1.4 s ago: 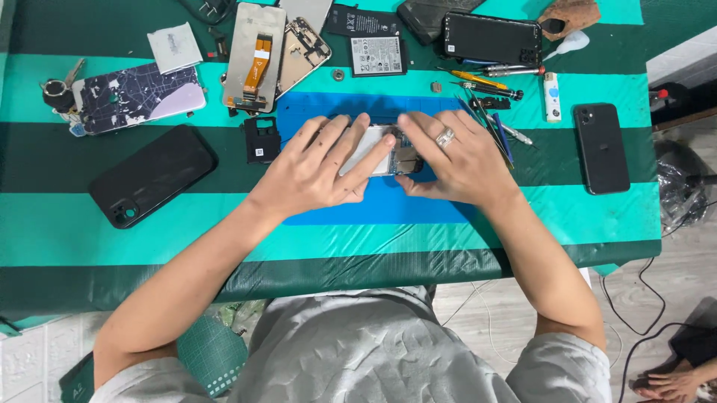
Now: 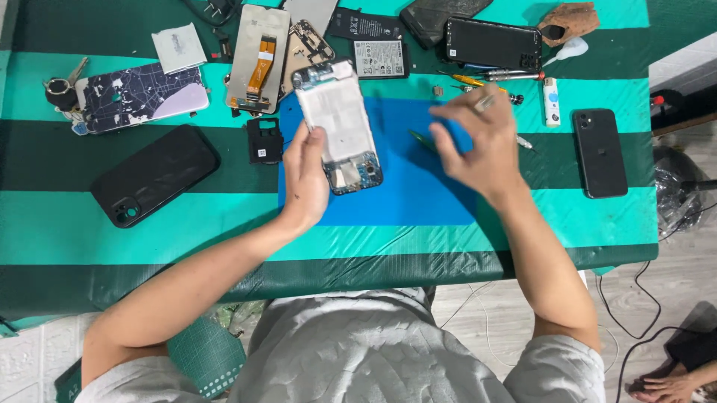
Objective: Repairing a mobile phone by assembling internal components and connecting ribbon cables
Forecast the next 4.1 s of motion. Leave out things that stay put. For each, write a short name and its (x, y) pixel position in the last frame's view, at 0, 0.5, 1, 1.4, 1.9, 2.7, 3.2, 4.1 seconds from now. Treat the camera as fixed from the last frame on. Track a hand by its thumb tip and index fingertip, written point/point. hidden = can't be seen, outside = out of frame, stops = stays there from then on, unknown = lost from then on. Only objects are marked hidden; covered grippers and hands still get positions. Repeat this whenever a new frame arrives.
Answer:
opened phone with exposed internals: (337, 127) (382, 160) (353, 136) (355, 138) (357, 138) (365, 147) (375, 161) (382, 166)
narrow black speaker module: (492, 107) (492, 107) (492, 107) (492, 107) (498, 109) (508, 83) (441, 126) (423, 135)
left hand: (318, 130)/(323, 103) (366, 158)/(380, 148) (336, 134)/(347, 114) (340, 137)/(348, 113) (343, 137)/(349, 113) (357, 146)/(362, 125) (375, 165)/(374, 133) (367, 167)/(377, 150)
right hand: (432, 128)/(430, 113) (437, 119)/(438, 100) (513, 105)/(497, 67) (526, 107)/(512, 103) (502, 114)/(504, 107) (523, 93)/(518, 84) (435, 143)/(450, 86) (438, 138)/(443, 116)

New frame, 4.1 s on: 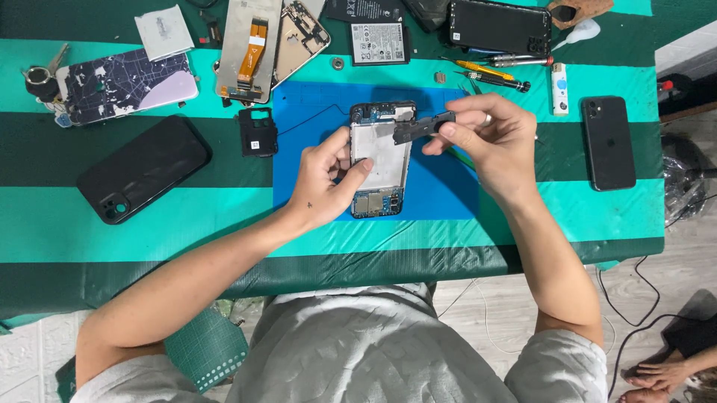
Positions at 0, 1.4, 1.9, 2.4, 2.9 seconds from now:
opened phone with exposed internals: (381, 159) (366, 138) (370, 129) (365, 124) (376, 133)
narrow black speaker module: (423, 128) (524, 95) (533, 100) stops
left hand: (365, 160)/(375, 142) (362, 152)/(347, 109) (378, 169)/(349, 89) (385, 166)/(355, 85) (356, 156)/(365, 98)
right hand: (440, 129)/(446, 105) (527, 99)/(514, 77) (521, 83)/(513, 68) (481, 97)/(479, 87) (432, 150)/(453, 70)

